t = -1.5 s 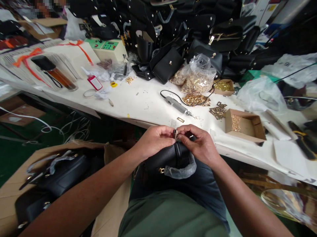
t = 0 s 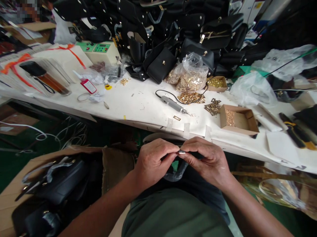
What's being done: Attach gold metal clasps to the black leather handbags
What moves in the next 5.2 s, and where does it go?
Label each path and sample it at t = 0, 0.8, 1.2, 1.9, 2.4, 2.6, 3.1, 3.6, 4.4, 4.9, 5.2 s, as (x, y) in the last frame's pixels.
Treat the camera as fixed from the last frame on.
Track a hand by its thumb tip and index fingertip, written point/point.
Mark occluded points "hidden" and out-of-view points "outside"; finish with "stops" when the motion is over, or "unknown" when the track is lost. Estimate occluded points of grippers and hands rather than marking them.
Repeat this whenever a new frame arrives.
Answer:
black leather handbag: (174, 165) (174, 153) (174, 159) (143, 227) (167, 200) (176, 190) (168, 179) (169, 151) (170, 145) stops
gold clasp frame: (181, 152) (182, 155) (181, 161) (156, 157) (166, 148) (173, 148) (173, 142) (177, 131) (175, 124) stops
left hand: (175, 152)/(180, 153) (176, 159)/(182, 160) (174, 167)/(181, 171) (145, 164)/(155, 155) (163, 158)/(163, 157) (171, 160)/(171, 159) (174, 151)/(170, 154) (177, 138)/(174, 141) (174, 129)/(171, 131) (172, 130)/(174, 128) (174, 128)/(174, 129)
right hand: (181, 156)/(180, 154) (182, 161)/(183, 169) (179, 166)/(183, 172) (164, 164)/(168, 168) (173, 151)/(178, 152) (177, 148)/(181, 151) (175, 141)/(178, 144) (178, 128)/(180, 134) (176, 122)/(178, 126) stops

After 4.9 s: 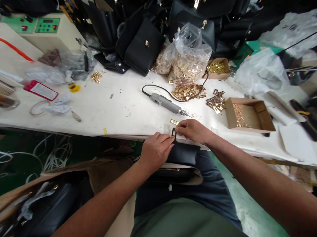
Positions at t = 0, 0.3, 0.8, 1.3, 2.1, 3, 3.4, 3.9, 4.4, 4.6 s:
left hand: (172, 144)/(174, 138) (174, 139)/(173, 139) (174, 139)/(174, 135) (174, 141)/(175, 135) (173, 137)/(173, 134) (171, 142)/(174, 138) stops
right hand: (176, 129)/(178, 135) (176, 130)/(177, 135) (175, 130)/(177, 135) (174, 129)/(178, 131) (177, 134)/(174, 131) (177, 134)/(174, 131) (184, 125)/(181, 121) (178, 123)/(179, 126) (180, 126)/(180, 129) (181, 126)/(182, 129)

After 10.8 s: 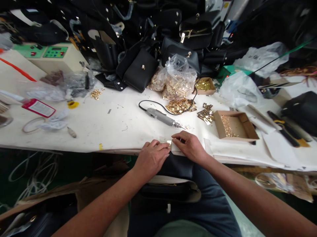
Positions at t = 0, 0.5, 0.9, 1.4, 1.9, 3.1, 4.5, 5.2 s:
grey corded electric screwdriver: (161, 117) (161, 117) (161, 116) (162, 117) (168, 104) (207, 110) (193, 123) (192, 124)
right hand: (174, 140)/(171, 139) (171, 118)/(172, 116) (165, 121)/(166, 115) (169, 120)/(171, 114) (167, 104)/(169, 107) (190, 109)/(196, 116) (179, 116)/(183, 124) (179, 118)/(182, 126)

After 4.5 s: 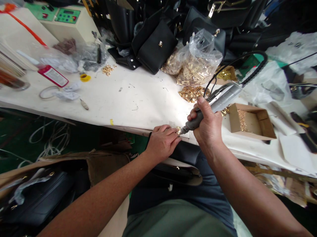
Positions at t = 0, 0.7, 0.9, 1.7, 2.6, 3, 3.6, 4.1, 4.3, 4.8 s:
grey corded electric screwdriver: (214, 106) (213, 107) (213, 106) (212, 106) (202, 99) (197, 98) (202, 98) (206, 97) (253, 84) (247, 97)
right hand: (200, 97)/(201, 107) (199, 99)/(198, 110) (200, 99)/(199, 109) (197, 100)/(197, 112) (184, 98)/(186, 109) (177, 101)/(181, 110) unknown

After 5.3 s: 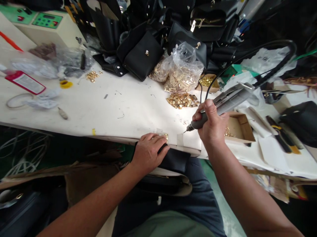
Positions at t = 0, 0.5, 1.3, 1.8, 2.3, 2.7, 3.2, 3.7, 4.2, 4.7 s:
grey corded electric screwdriver: (222, 105) (195, 115) (197, 117) (198, 117) (200, 117) (200, 118) (200, 118) (196, 116) (187, 117) (179, 117)
left hand: (169, 147)/(168, 142) (168, 146)/(168, 142) (168, 146)/(169, 142) (168, 146)/(170, 142) (168, 147)/(169, 142) (168, 146)/(169, 142) (168, 146)/(169, 142) (167, 146)/(165, 131) (167, 147)/(164, 129) (168, 147)/(163, 132)
right hand: (205, 100)/(204, 110) (178, 110)/(180, 121) (182, 112)/(181, 123) (184, 113)/(183, 123) (186, 112)/(184, 122) (187, 113)/(185, 122) (188, 113)/(187, 121) (179, 113)/(180, 123) (167, 118)/(171, 126) (157, 123)/(163, 128)

